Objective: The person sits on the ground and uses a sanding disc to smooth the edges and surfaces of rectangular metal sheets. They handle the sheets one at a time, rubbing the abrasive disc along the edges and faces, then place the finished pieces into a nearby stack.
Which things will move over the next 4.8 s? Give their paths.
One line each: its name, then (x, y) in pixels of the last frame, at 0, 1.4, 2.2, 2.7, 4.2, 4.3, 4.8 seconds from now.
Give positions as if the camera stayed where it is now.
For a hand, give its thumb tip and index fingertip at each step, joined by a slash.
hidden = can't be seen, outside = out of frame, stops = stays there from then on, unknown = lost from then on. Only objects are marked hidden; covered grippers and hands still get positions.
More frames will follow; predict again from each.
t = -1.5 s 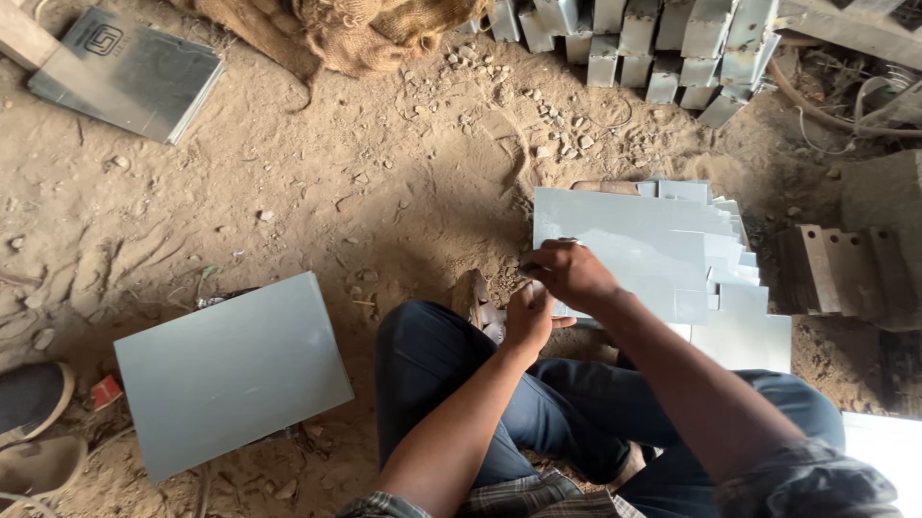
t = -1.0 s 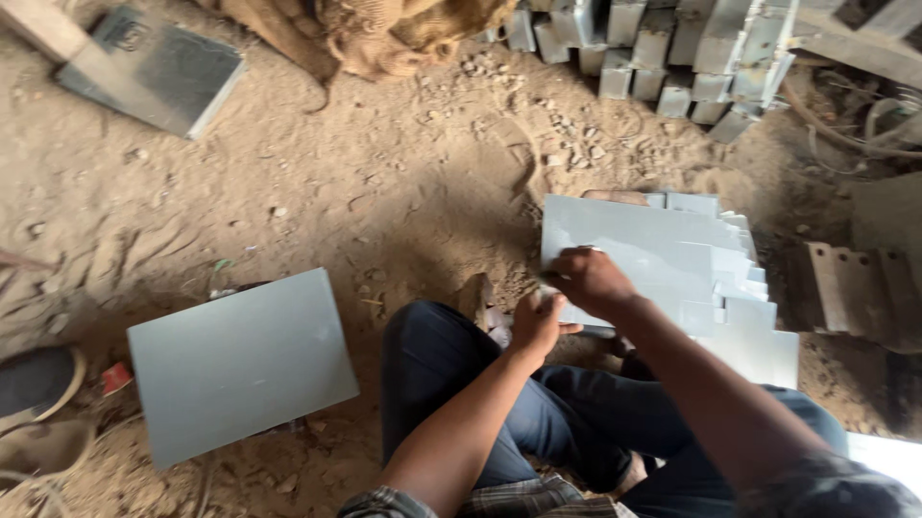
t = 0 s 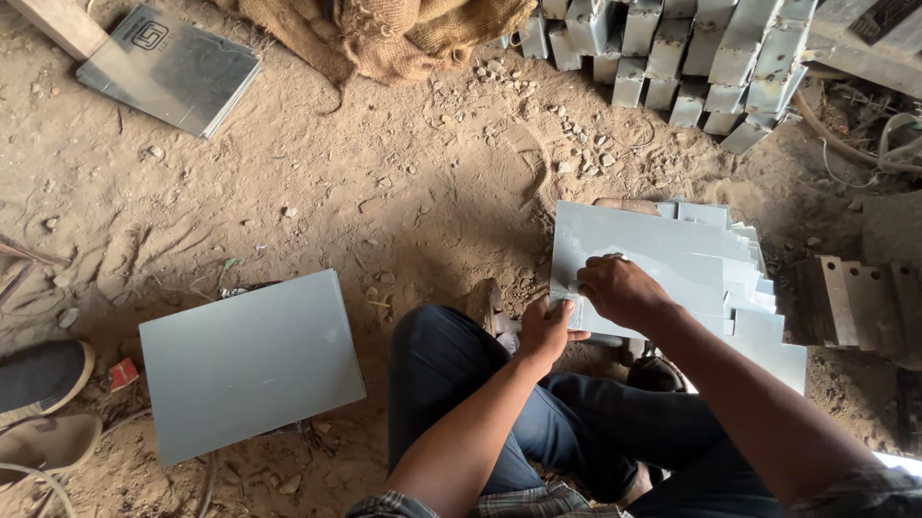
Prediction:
large grey rectangular metal sheet with a pale patch: (638, 272) (638, 272) (638, 272) (643, 270) (661, 261) (651, 263) (622, 270)
small dark green sanding disc: (585, 285) (560, 279) (590, 294) (612, 371) (650, 332) (662, 329) (681, 326)
small square metal template: (566, 308) (563, 305) (563, 305) (575, 308) (598, 272) (589, 290) (567, 319)
left hand: (569, 301)/(577, 301) (569, 300)/(577, 303) (563, 298)/(571, 297) (571, 299)/(568, 301) (564, 259)/(550, 244) (554, 275)/(540, 260) (541, 306)/(528, 295)
right hand: (575, 287)/(582, 288) (561, 288)/(555, 277) (590, 306)/(591, 301) (605, 369)/(597, 366) (659, 334)/(645, 320) (669, 331)/(651, 319) (682, 325)/(670, 318)

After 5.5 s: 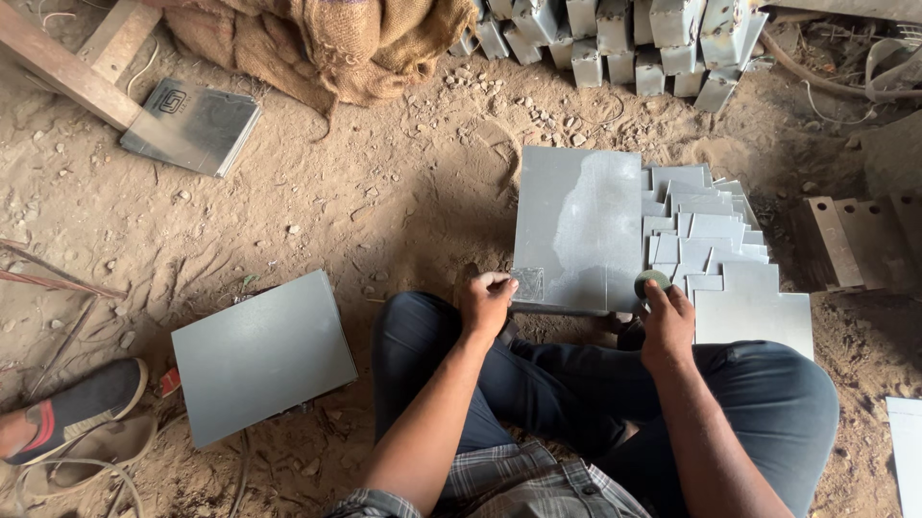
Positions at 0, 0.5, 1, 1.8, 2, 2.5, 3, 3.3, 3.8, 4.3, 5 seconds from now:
left hand: (515, 282)/(512, 279) (522, 286)/(520, 286) (537, 312)/(517, 279) (532, 310)/(517, 283) (530, 305)/(519, 294) (527, 302)/(519, 296) (526, 302)/(518, 292) (535, 312)/(512, 267) (536, 309)/(518, 268) (536, 308)/(517, 269) (543, 306)/(530, 265)

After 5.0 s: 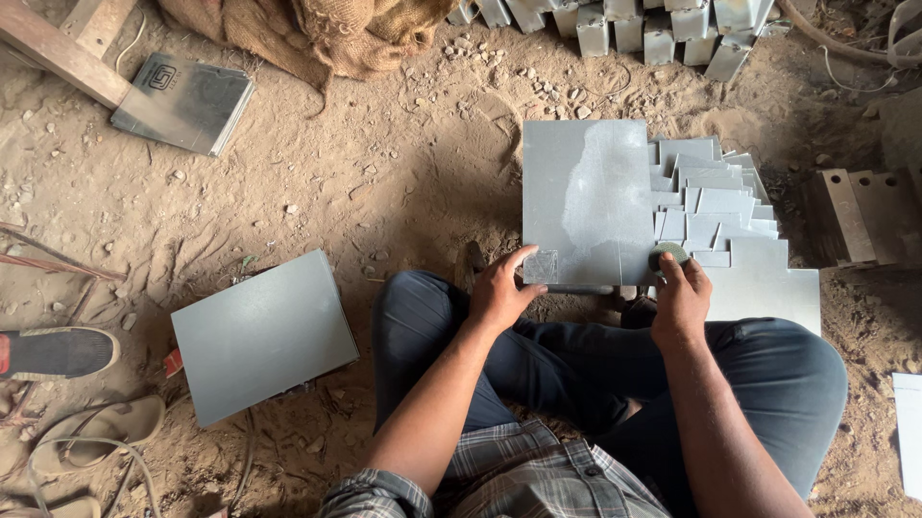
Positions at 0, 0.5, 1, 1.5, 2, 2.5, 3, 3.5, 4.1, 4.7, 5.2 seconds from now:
small dark green sanding disc: (667, 258) (668, 257) (670, 256) (673, 254) (668, 249) (674, 246) (677, 250) (667, 254) (606, 282) (580, 275) (576, 276)
left hand: (547, 287)/(534, 245) (549, 288)/(536, 246) (549, 292)/(518, 237) (545, 286)/(524, 259) (541, 282)/(522, 257) (543, 290)/(522, 263) (534, 293)/(522, 279) (549, 258)/(546, 261) (553, 258)/(562, 263) stops
right hand: (666, 256)/(660, 257) (668, 256)/(662, 257) (670, 254)/(664, 256) (671, 254)/(665, 253) (665, 251)/(657, 249) (681, 243)/(683, 234) (673, 253)/(663, 251) (662, 252)/(673, 243) (596, 283)/(611, 297) (572, 272)/(587, 280) (569, 269)/(585, 280)

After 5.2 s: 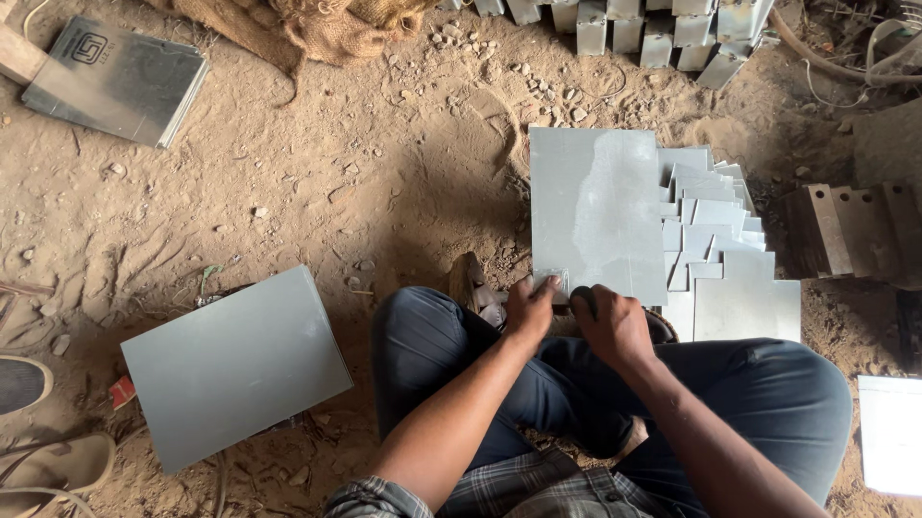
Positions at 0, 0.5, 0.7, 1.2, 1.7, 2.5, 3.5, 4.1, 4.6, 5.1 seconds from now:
small dark green sanding disc: (582, 301) (582, 298) (580, 263) (582, 264) (582, 271) (582, 263) (583, 262) (545, 259) stops
right hand: (575, 294)/(590, 304) (576, 295)/(589, 302) (572, 266)/(587, 275) (575, 264)/(590, 277) (574, 270)/(588, 280) (575, 265)/(584, 271) (575, 266)/(583, 263) (544, 266)/(555, 260) (533, 267)/(534, 262) (537, 268)/(536, 263)

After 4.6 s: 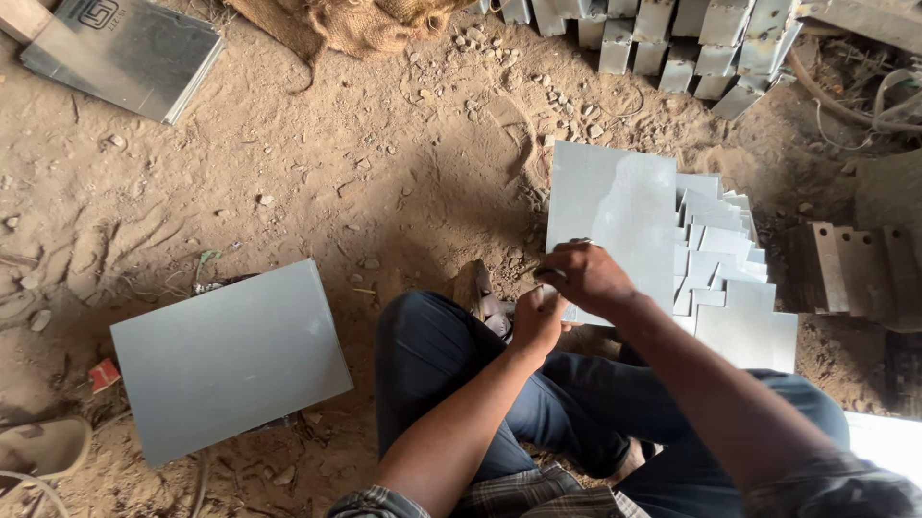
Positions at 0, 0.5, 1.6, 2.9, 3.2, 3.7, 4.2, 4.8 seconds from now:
small dark green sanding disc: (549, 273) (555, 277) (564, 276) (595, 294) (595, 275) (591, 268) (539, 266) (586, 271)
right hand: (546, 278)/(547, 272) (550, 279)/(549, 274) (554, 280)/(555, 271) (591, 293)/(599, 303) (590, 273)/(597, 282) (585, 274)/(593, 272) (543, 272)/(548, 265) (577, 281)/(577, 273)

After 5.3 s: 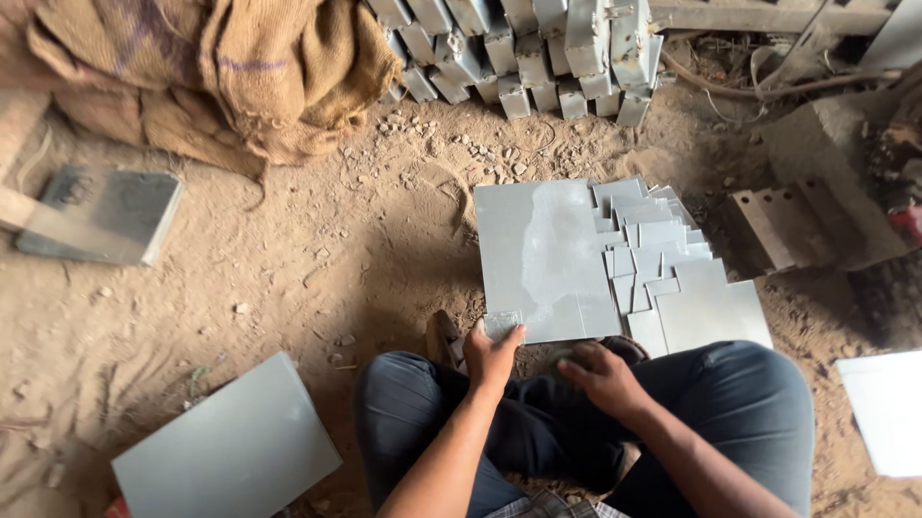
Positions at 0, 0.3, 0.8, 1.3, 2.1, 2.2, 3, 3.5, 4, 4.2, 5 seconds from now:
large grey rectangular metal sheet with a pale patch: (545, 262) (557, 255) (553, 249) (558, 242) (545, 281) stops
small dark green sanding disc: (579, 355) (583, 336) (627, 302) (607, 305) (625, 308) (628, 309) (652, 284) (594, 309) (523, 269) (533, 299) (632, 290)
small square metal template: (503, 325) (496, 326) (585, 372) (473, 211) (438, 311) (445, 310) (445, 317) (451, 318) stops
left hand: (520, 327)/(504, 323) (518, 325)/(511, 319) (599, 381)/(594, 374) (490, 225)/(482, 212) (457, 309)/(454, 311) (461, 312)/(459, 309) (460, 314)/(459, 310) (463, 317)/(463, 316) (471, 322)/(472, 321) stops
right hand: (563, 364)/(571, 352) (586, 330)/(581, 327) (631, 297)/(619, 294) (615, 301)/(613, 291) (628, 307)/(623, 301) (629, 308)/(623, 306) (635, 293)/(638, 287) (582, 313)/(586, 302) (514, 281)/(520, 279) (524, 302)/(532, 299) (629, 283)/(629, 285)

